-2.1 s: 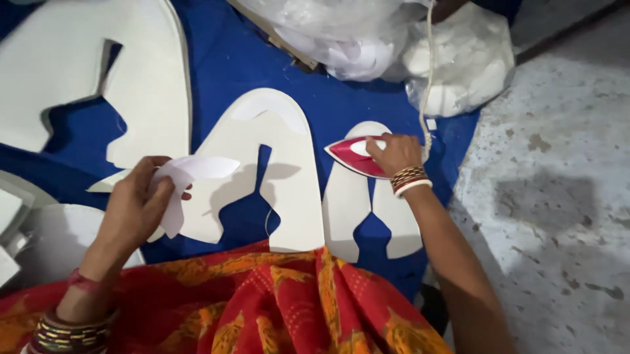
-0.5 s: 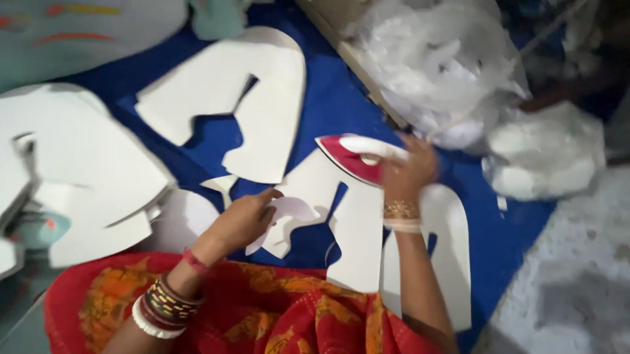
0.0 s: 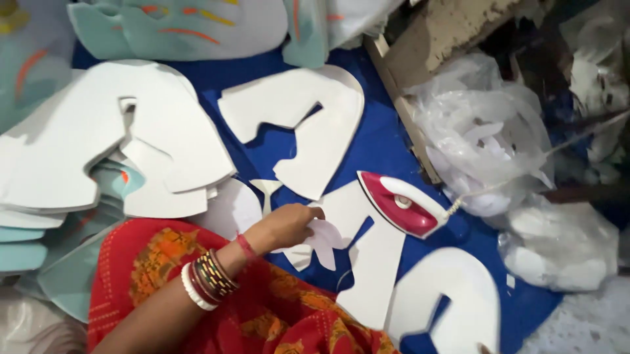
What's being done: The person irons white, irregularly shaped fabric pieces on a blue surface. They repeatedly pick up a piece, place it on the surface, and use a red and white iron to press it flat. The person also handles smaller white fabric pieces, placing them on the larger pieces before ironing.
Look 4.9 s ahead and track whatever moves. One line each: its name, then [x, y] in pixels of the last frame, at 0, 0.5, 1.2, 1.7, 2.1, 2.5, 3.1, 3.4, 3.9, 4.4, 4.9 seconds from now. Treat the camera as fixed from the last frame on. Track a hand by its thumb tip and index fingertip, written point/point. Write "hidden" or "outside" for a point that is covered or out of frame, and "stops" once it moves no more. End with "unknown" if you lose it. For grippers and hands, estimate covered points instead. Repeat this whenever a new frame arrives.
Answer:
large white U-shaped fabric piece: [148, 128] [148, 128] [148, 128] [158, 135] [309, 150] [441, 315] [453, 315] stops
bunch of small white crescent fabric pieces: [325, 238] [318, 244] [322, 229] [313, 242] [306, 252] [336, 238] [357, 242] [338, 243] [330, 229] [329, 224] [328, 221]
single small white crescent fabric piece: hidden hidden hidden hidden hidden hidden hidden [382, 264] [451, 261] [458, 260] [459, 264]
left hand: [309, 233]/[321, 218] [304, 235]/[318, 226] [303, 237]/[306, 235] [323, 253]/[334, 243] [321, 235]/[333, 225] [330, 240]/[331, 221] [337, 245]/[334, 227] [337, 250]/[337, 234] [328, 238]/[325, 225] [328, 233]/[322, 215] [327, 229]/[321, 213]

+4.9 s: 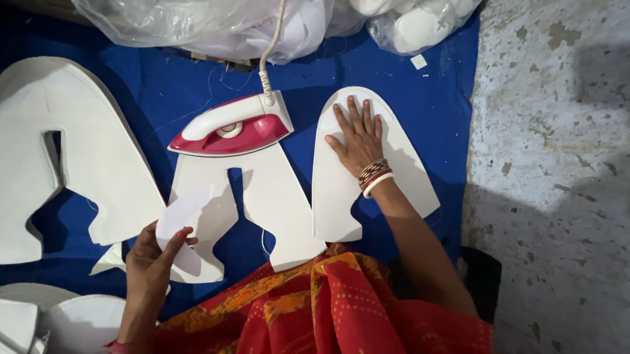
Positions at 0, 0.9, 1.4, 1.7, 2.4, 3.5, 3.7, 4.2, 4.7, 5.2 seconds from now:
red and white iron: [232, 127] [228, 131] [231, 129] [224, 130] [255, 130] [245, 121] [234, 134] [218, 134] [217, 133] [217, 125]
bunch of small white crescent fabric pieces: [181, 222] [208, 225] [213, 232] [215, 230] [217, 230] [218, 232] [218, 229] [219, 232] [218, 233] [213, 235]
left hand: [182, 235]/[172, 221] [200, 238]/[201, 229] [201, 242]/[204, 237] [203, 242]/[204, 233] [205, 242]/[204, 231] [207, 242]/[206, 231] [207, 241]/[204, 229] [208, 243]/[205, 231] [206, 245]/[204, 233] [201, 247]/[200, 235]
right hand: [326, 138]/[336, 106] [259, 122]/[265, 94] [185, 138]/[224, 115] [179, 141]/[217, 117] [216, 130]/[256, 115] [203, 121]/[243, 106] [192, 143]/[230, 120] [174, 144]/[213, 122] [171, 143]/[209, 120] [174, 130]/[214, 111]

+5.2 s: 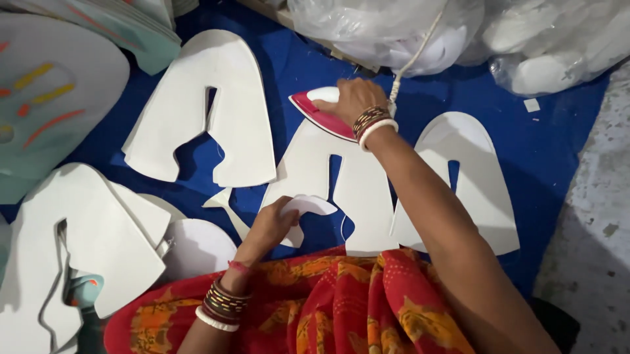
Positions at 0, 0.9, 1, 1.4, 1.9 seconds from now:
red and white iron: [335, 112] [346, 130] [351, 143] [456, 116] [481, 126]
right hand: [313, 105]/[345, 98] [328, 129]/[358, 115] [330, 145]/[357, 126] [466, 94]/[471, 107] [495, 101]/[500, 115]

